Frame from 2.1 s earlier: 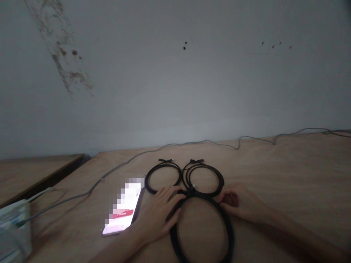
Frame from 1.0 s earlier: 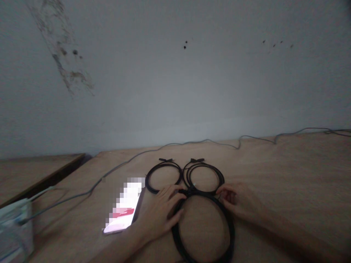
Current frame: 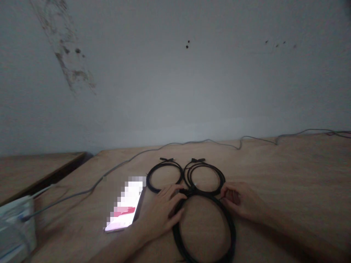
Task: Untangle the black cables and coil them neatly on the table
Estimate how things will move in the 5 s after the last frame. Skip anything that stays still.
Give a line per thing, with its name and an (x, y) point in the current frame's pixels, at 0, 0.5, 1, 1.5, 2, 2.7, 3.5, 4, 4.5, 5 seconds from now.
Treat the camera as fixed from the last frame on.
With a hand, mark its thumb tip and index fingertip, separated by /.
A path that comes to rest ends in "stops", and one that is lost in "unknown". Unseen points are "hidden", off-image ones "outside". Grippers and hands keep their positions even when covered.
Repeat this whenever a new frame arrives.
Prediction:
thick coiled black cable: (204, 229) (204, 228) (204, 229) (204, 228) (204, 226) (202, 229) (203, 230) (211, 240) (213, 242) (195, 230)
black twist tie: (220, 199) (221, 200) (219, 200) (218, 197) (222, 191) (234, 193) (240, 188) (240, 188) hidden hidden
left hand: (182, 209)/(188, 201) (183, 209)/(189, 202) (183, 209)/(189, 201) (182, 209)/(188, 201) (180, 210)/(188, 200) (177, 204)/(178, 202) (181, 204)/(181, 195) (183, 210)/(172, 224) (185, 223)/(201, 218) (182, 209)/(180, 211)
right hand: (223, 200)/(223, 201) (220, 200)/(226, 204) (218, 199)/(220, 203) (219, 198)/(217, 204) (224, 184)/(224, 192) (230, 184)/(233, 188) (216, 213)/(221, 207) (215, 207)/(212, 207) (218, 198)/(227, 211) (220, 190)/(228, 205)

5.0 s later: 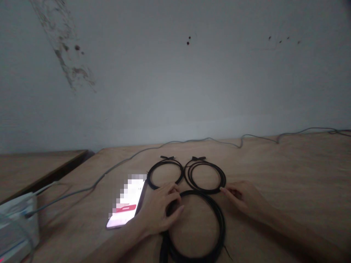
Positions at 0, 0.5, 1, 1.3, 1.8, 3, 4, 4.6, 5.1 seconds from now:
thick coiled black cable: (195, 227) (187, 232) (184, 231) (187, 231) (203, 229) (205, 233) stops
black twist tie: (227, 251) (227, 251) (227, 251) (227, 251) (214, 192) (216, 200) (215, 200) (216, 202) (218, 204)
left hand: (182, 206)/(181, 208) (179, 196)/(170, 212) (178, 198)/(173, 199) (176, 198)/(170, 202) (185, 207)/(172, 215) (184, 209)/(177, 210) (185, 209)/(179, 208) (185, 210)/(178, 210) (186, 211)/(177, 212)
right hand: (221, 188)/(228, 202) (221, 188)/(228, 202) (219, 192)/(228, 206) (220, 192)/(226, 205) (222, 191)/(215, 186) (219, 198)/(220, 199) (215, 196)/(219, 203) (216, 199)/(218, 204) (222, 203)/(217, 205)

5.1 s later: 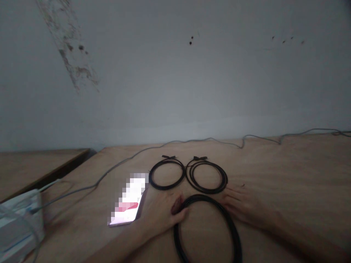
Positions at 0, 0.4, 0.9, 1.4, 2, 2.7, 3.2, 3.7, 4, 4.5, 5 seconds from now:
thick coiled black cable: (207, 233) (207, 233) (207, 234) (207, 233) (207, 234) (202, 227) stops
black twist tie: (221, 203) (219, 202) (219, 201) (219, 202) (221, 203) (216, 195) stops
left hand: (187, 210)/(178, 211) (187, 210)/(178, 211) (187, 210)/(178, 211) (188, 210)/(178, 211) (186, 209)/(178, 211) (183, 200)/(178, 203) stops
right hand: (224, 203)/(219, 204) (223, 201)/(216, 200) (219, 199)/(219, 205) (218, 201)/(222, 203) (224, 200)/(218, 202) (218, 192)/(222, 199) unknown

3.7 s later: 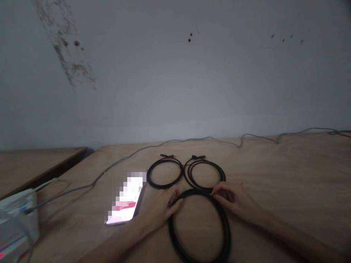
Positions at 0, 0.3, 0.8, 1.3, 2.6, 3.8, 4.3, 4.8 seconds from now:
thick coiled black cable: (199, 227) (199, 227) (199, 227) (199, 227) (197, 221) (194, 219) stops
black twist tie: (212, 194) (212, 195) (213, 193) (213, 195) (217, 190) (226, 197) stops
left hand: (182, 200)/(176, 203) (182, 200)/(175, 204) (182, 200)/(176, 203) (182, 200)/(176, 203) (177, 199)/(173, 200) (173, 197)/(170, 199) (177, 196)/(175, 192) (176, 193)/(174, 196)
right hand: (216, 195)/(213, 197) (218, 197)/(215, 200) (215, 193)/(219, 195) (217, 199)/(214, 200) (222, 187)/(220, 193) (233, 201)/(232, 206) unknown

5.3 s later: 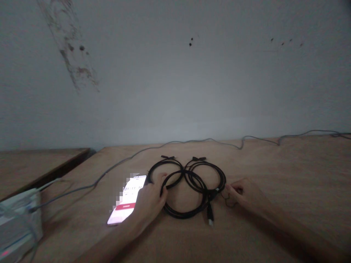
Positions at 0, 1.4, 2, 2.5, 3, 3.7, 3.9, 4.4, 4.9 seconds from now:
thick coiled black cable: (185, 194) (193, 197) (195, 178) (199, 177) (203, 177) (205, 175) (205, 174) (206, 172) (206, 171)
coiled black cable: (166, 175) (166, 175) (166, 175) (166, 175) (166, 175) (166, 175) (165, 174) (165, 176) (177, 201)
black twist tie: (228, 200) hidden hidden (219, 204) stops
left hand: (162, 186)/(164, 175) (173, 194)/(171, 203) (175, 198)/(170, 208) (174, 201)/(169, 210) (174, 201)/(171, 207) (174, 200)/(171, 207) (173, 200)/(175, 200) (173, 198)/(175, 195) (175, 196)/(177, 194)
right hand: (224, 186)/(230, 203) (213, 197)/(209, 199) (204, 201)/(196, 188) (215, 185)/(201, 183) (211, 196)/(206, 186) (211, 189)/(202, 184) (212, 191)/(206, 185) (210, 184)/(207, 182) (213, 185)/(208, 181)

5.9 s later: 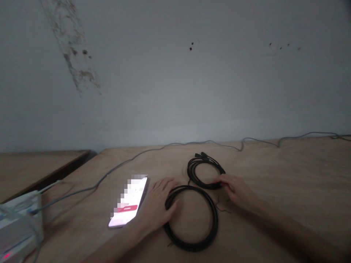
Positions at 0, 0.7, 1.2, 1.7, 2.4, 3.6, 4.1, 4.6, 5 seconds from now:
coiled black cable: (191, 218) (192, 234) (193, 234) (194, 234) (195, 234) (200, 234) (203, 243) (201, 237) (198, 232)
black twist tie: hidden (229, 197) (239, 194) (237, 196) (219, 194) (219, 194) hidden hidden hidden
black twist tie: (220, 207) (220, 207) (225, 208) (226, 208) (223, 205) (230, 197) (236, 184) stops
left hand: (179, 200)/(180, 186) (176, 208)/(181, 201) (177, 208)/(182, 201) (176, 208)/(182, 200) (178, 207)/(184, 200) (174, 210)/(180, 201) (180, 222)/(188, 209) (183, 210)/(186, 196) (180, 205)/(183, 194)
right hand: (227, 188)/(214, 182) (225, 188)/(217, 198) (229, 174)/(231, 189) (231, 187)/(235, 196) (233, 198)/(232, 199) (236, 199)/(228, 196) (214, 212)/(210, 196) (217, 202)/(212, 203) (218, 197)/(216, 198)

